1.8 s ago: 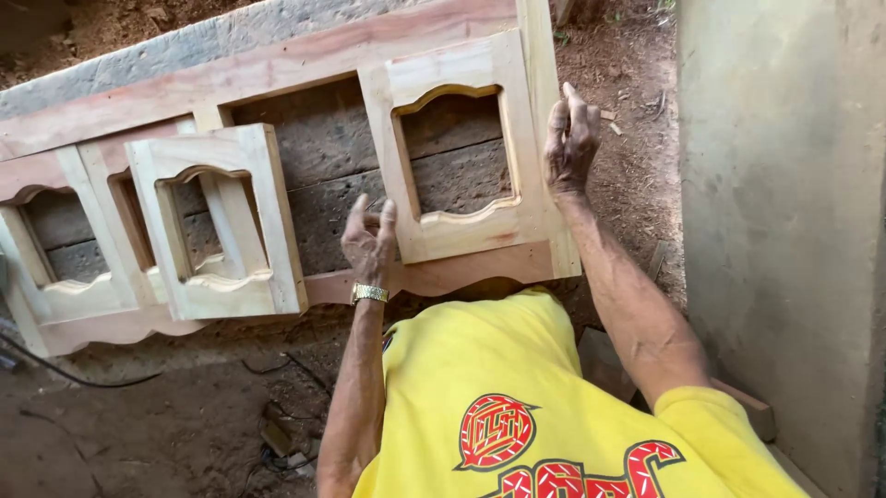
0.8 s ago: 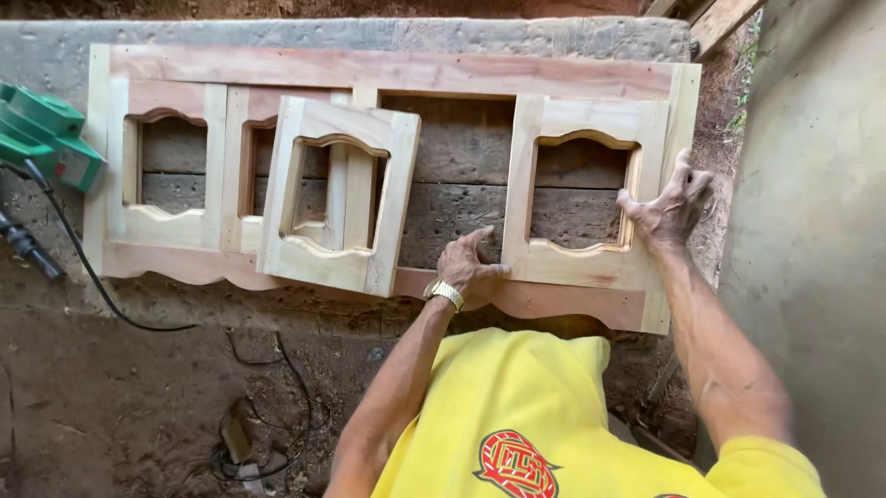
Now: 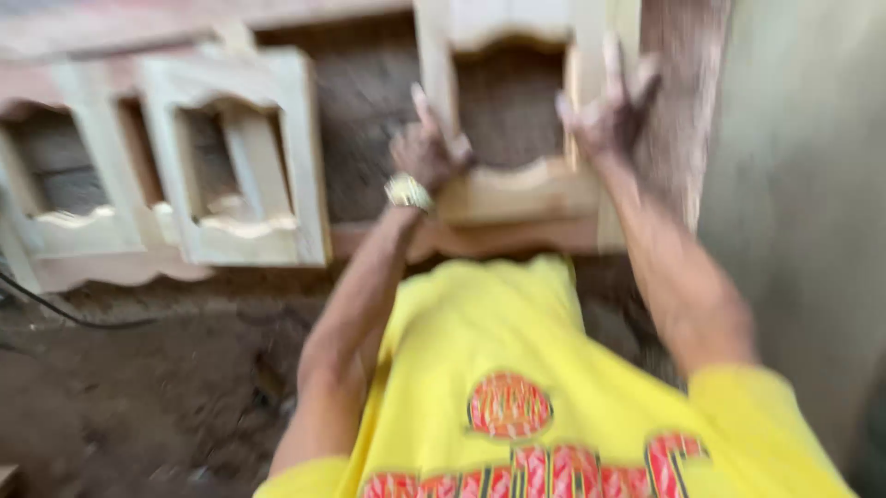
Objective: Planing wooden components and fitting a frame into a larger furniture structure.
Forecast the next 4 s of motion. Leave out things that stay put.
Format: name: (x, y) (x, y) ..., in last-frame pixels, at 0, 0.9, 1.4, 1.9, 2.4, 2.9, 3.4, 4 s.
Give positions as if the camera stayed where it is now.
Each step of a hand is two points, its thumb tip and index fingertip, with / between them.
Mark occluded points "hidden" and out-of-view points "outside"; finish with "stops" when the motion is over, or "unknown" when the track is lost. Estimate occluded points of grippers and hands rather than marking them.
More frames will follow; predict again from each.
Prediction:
pale wooden door frame with arched opening: (509, 104) (513, 113) (519, 112) (511, 124) (517, 107) stops
right hand: (566, 115)/(612, 61) (562, 115)/(597, 61) (566, 116)/(598, 62) (562, 101)/(598, 56) (564, 103)/(604, 56) (605, 90)/(652, 50) (598, 124)/(626, 97) (591, 173)/(629, 108)

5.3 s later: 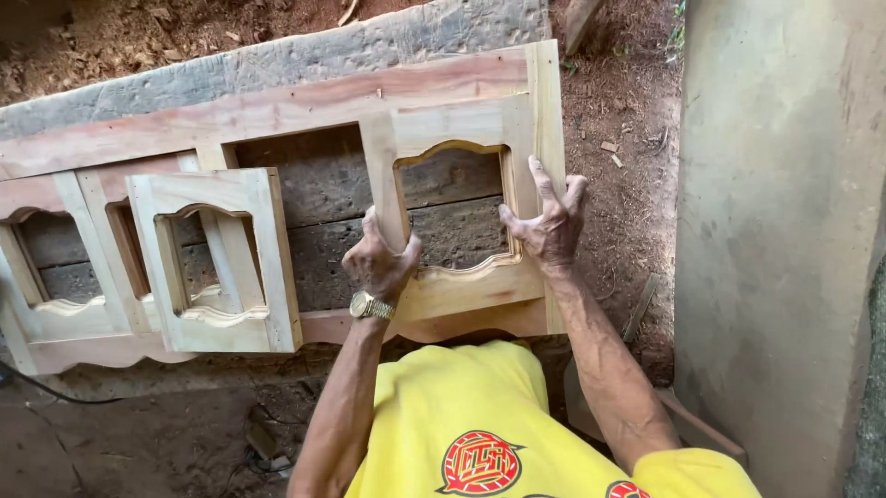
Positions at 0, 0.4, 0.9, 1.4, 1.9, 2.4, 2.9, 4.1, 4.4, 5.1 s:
pale wooden door frame with arched opening: (213, 263) (213, 263) (213, 263) (213, 263) (213, 263) (234, 256) (236, 259) (314, 258) (315, 264) (297, 268)
left hand: (414, 230)/(380, 209) (417, 233)/(383, 215) (422, 226)/(389, 217) (432, 258)/(389, 244) (387, 286)/(371, 277) (210, 285)/(170, 286) (206, 283)/(167, 282) (241, 323)/(218, 277) (245, 329)/(218, 295) (231, 332)/(210, 302)
right hand: (504, 205)/(533, 157) (504, 204)/(534, 157) (507, 205)/(532, 167) (491, 219)/(550, 160) (498, 220)/(535, 169) (349, 282)/(363, 257) (286, 331)/(292, 278) (371, 319)/(381, 275) (380, 323)/(376, 286) (363, 312)/(364, 285)

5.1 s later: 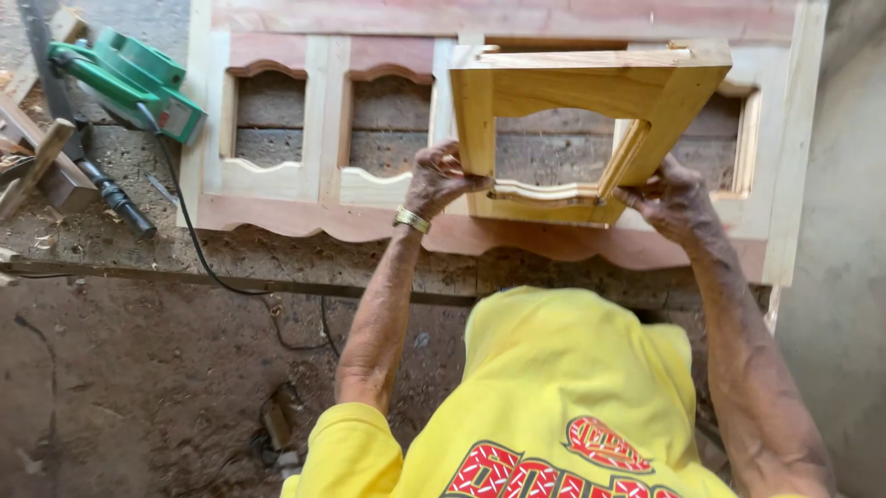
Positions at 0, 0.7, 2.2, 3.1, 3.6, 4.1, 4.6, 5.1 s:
pale wooden door frame with arched opening: (568, 136) (578, 167) (555, 136) (533, 167) (500, 195) (514, 165) (503, 199) (519, 177)
left hand: (488, 181)/(479, 146) (566, 217)/(541, 140) (515, 172)/(503, 144) (506, 198)/(498, 183) (495, 205)/(479, 182) (505, 200)/(493, 181) (493, 215)/(481, 188) (496, 212)/(481, 182)
right hand: (619, 193)/(635, 162) (598, 218)/(593, 221) (624, 194)/(639, 165) (625, 207)/(640, 181) (625, 230)/(635, 219) (623, 223)/(625, 208) (620, 230)/(633, 216) (625, 217)/(628, 218)

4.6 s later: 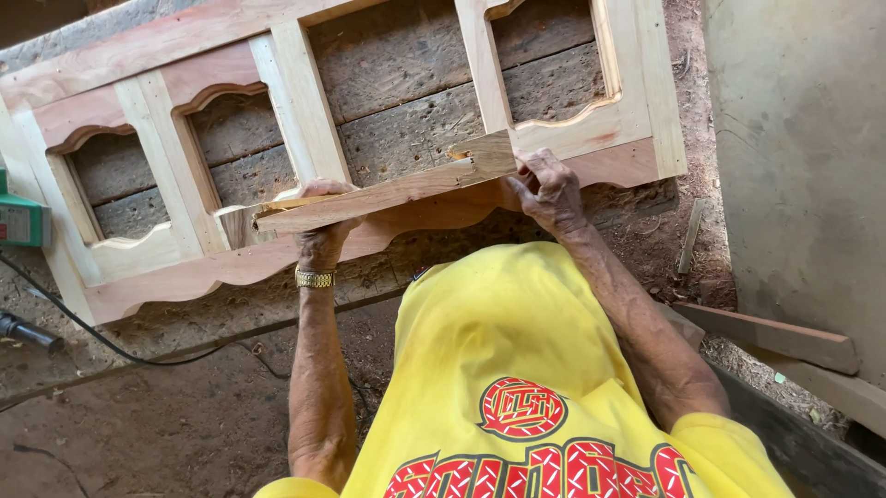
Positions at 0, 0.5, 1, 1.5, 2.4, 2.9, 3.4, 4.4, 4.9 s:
pale wooden door frame with arched opening: (377, 191) (381, 164) (385, 180) (306, 214) (347, 216) (371, 197) (359, 202) (357, 190) (364, 187)
blue-grey pen: (41, 299) (41, 299) (41, 299) (41, 299) (41, 299) hidden hidden (530, 211) (480, 195)
left hand: (367, 213)/(342, 192) (373, 207)/(345, 182) (367, 209)/(344, 189) (334, 225)/(308, 196) (328, 256)/(304, 246) (324, 229)/(298, 228) (62, 295)/(59, 313) (345, 233)/(300, 244) (347, 243)/(321, 229)
right hand: (507, 178)/(513, 160) (499, 167)/(501, 167) (485, 179)/(499, 173) (408, 231)/(377, 217) (419, 238)/(434, 218) (422, 259)/(447, 206) (420, 244)/(435, 208) (486, 209)/(480, 195) (449, 202)/(461, 196)

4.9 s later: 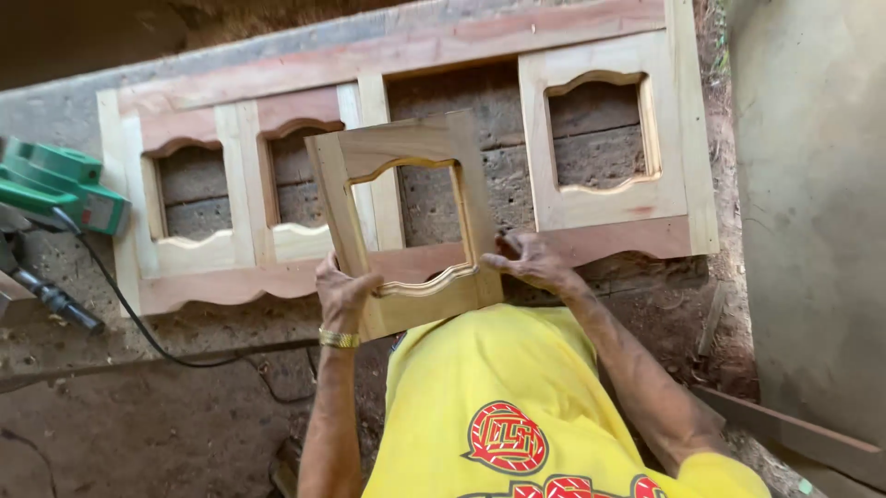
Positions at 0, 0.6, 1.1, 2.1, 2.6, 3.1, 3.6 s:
pale wooden door frame with arched opening: (407, 224) (511, 170) (495, 181) (445, 186) (448, 200) (441, 202) (440, 202)
blue-grey pen: (507, 246) (589, 206) (573, 210) (572, 259) (568, 256) stops
left hand: (382, 273)/(360, 257) (406, 202)/(414, 193) (426, 234)/(419, 219) (425, 230)/(413, 230) (419, 226)/(414, 219) (418, 232)/(413, 222) (419, 234)/(414, 222)
right hand: (485, 250)/(495, 246) (547, 217)/(558, 194) (535, 225)/(547, 206) (555, 255)/(554, 245) (555, 247)/(561, 248) stops

